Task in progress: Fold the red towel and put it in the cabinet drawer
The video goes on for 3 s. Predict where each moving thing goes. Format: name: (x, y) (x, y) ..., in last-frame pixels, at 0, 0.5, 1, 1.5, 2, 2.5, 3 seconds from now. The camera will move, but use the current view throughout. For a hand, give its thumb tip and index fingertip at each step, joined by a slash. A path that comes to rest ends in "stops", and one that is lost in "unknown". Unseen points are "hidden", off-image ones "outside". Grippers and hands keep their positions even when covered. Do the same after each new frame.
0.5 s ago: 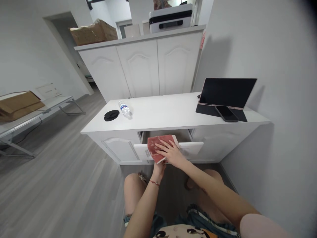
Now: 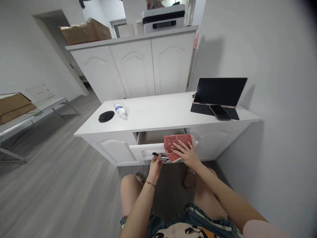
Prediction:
red and pink towel: (177, 147) (186, 151) (178, 159) (151, 163) (142, 156) (165, 154) (186, 153)
left hand: (161, 154)/(160, 158) (162, 155)/(160, 157) (161, 155)/(159, 158) (144, 174)/(144, 175) (149, 174)/(148, 176) (159, 161)/(158, 160) (163, 154)/(160, 155)
right hand: (180, 153)/(172, 150) (185, 159)/(179, 151) (176, 158)/(177, 152) (154, 157)/(154, 158) (151, 150)/(146, 147) (174, 149)/(168, 145) (194, 151)/(189, 145)

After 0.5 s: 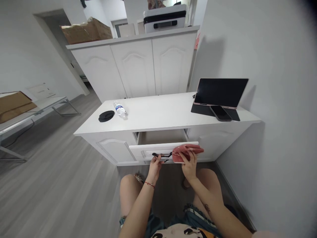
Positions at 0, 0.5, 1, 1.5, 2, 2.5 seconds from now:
red and pink towel: (186, 152) (178, 159) (150, 164) (142, 156) (165, 155) (186, 154)
left hand: (161, 155)/(160, 158) (161, 156)/(159, 159) (144, 174)/(143, 175) (149, 175)/(147, 176) (159, 162)/(157, 161) (163, 154)/(160, 156)
right hand: (185, 160)/(179, 152) (175, 159)/(177, 153) (154, 158)/(154, 158) (151, 150)/(145, 148) (174, 150)/(168, 146) (194, 152)/(189, 146)

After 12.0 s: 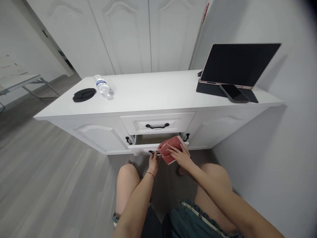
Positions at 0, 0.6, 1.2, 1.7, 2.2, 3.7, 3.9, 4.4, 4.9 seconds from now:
red and pink towel: (171, 149) (178, 153) (171, 157) (146, 160) (141, 155) (185, 152) (179, 151) (175, 151) (168, 169)
white drawer with black handle: (158, 150) (158, 149) (159, 149) (159, 150) (159, 150) (159, 142) (158, 138) (158, 136) (158, 140)
left hand: (157, 151)/(157, 153) (157, 151)/(156, 155) (158, 153)/(156, 156) (142, 163)/(140, 162) (143, 160)/(145, 161) (156, 147)/(154, 147) (156, 143)/(154, 143) (156, 142)/(156, 144) unknown
right hand: (175, 156)/(167, 155) (179, 159)/(176, 151) (168, 153)/(168, 151) (148, 154)/(149, 155) (148, 151)/(146, 148) (188, 149)/(189, 147) (182, 149)/(182, 147) (178, 149)/(179, 147) (180, 153)/(176, 152)

